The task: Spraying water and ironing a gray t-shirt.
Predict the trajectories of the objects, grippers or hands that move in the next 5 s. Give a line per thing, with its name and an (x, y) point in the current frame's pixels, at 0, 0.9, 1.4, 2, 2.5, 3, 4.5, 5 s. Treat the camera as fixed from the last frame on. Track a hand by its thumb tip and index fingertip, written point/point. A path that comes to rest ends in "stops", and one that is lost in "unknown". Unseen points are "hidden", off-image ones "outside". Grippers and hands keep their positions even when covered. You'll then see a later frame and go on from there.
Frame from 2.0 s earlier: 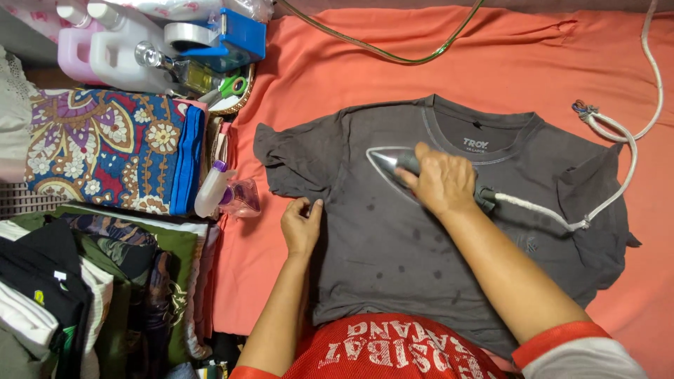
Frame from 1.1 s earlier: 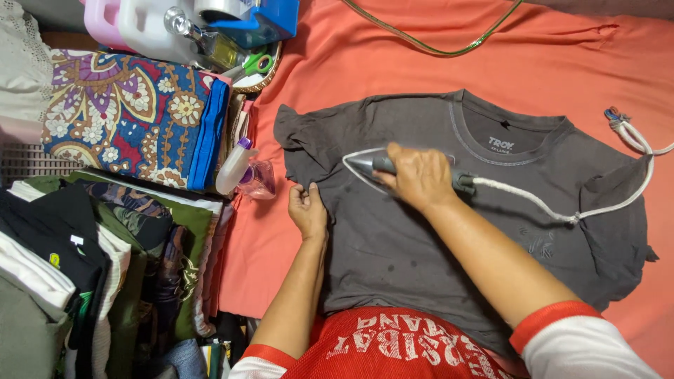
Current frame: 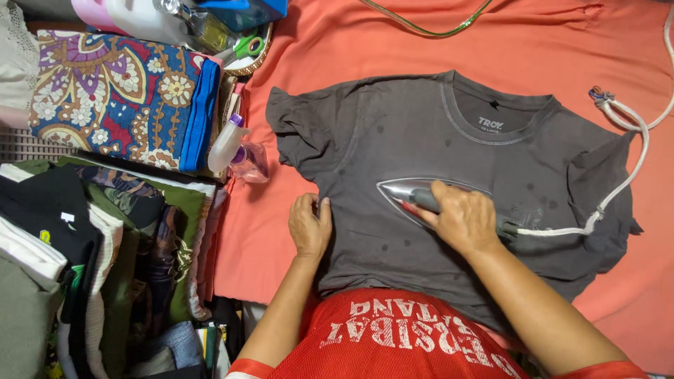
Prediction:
gray corded clothes iron: (444, 207) (371, 223) (390, 265) (487, 260) (540, 221) (584, 171) (554, 215) (460, 129)
left hand: (326, 198)/(318, 201) (315, 223)/(303, 221) (317, 245)/(301, 223) (401, 235)/(394, 202) (413, 242)/(399, 199) (416, 239)/(402, 197) (413, 235)/(396, 191) (410, 227)/(397, 194)
right hand: (412, 205)/(441, 195) (355, 221)/(369, 200) (372, 265)/(387, 247) (446, 244)/(481, 241) (498, 199)/(536, 191) (538, 154)/(576, 140) (496, 207)/(524, 190) (420, 120)/(450, 111)

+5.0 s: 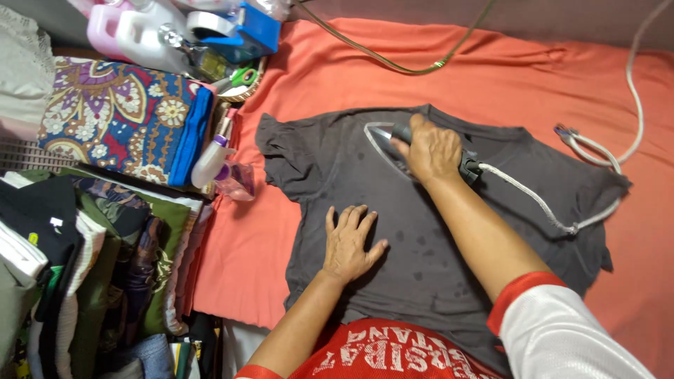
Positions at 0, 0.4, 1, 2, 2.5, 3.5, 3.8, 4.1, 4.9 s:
gray corded clothes iron: (421, 151) (393, 116) (363, 59) (359, 45) stops
gray t-shirt: (432, 223) (432, 223) (432, 223) (432, 218) (462, 227) (459, 212) (458, 209) (460, 212) (451, 214)
left hand: (385, 245)/(373, 212) (356, 161)/(335, 130) (357, 167)/(336, 135) (375, 179)/(377, 170) (396, 172)/(397, 156) (338, 152)/(331, 145) (330, 138)/(333, 136) (326, 148)/(324, 152) (351, 178)/(339, 182)
right hand: (392, 143)/(420, 136) (375, 120)/(398, 105) (356, 79)/(370, 56) (449, 135)/(467, 130) (526, 146)/(536, 142) (351, 181)/(362, 166) (361, 172)/(363, 168) (355, 176)/(357, 167) (449, 122)/(456, 123)

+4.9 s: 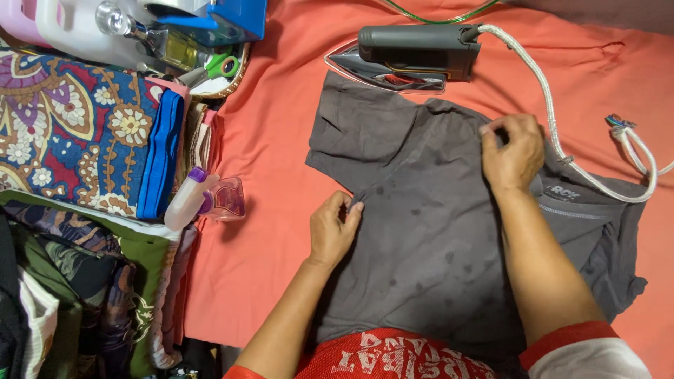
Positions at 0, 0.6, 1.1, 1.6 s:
gray corded clothes iron: (405, 59) (405, 59) (399, 65) (450, 74)
gray t-shirt: (469, 230) (470, 228) (454, 233) (454, 232)
left hand: (366, 208)/(350, 210) (364, 214)/(349, 212) (352, 206)/(351, 201) (358, 192)/(351, 189)
right hand: (484, 130)/(493, 133) (469, 127)/(484, 102) (373, 70)/(399, 34) (425, 59)/(479, 32)

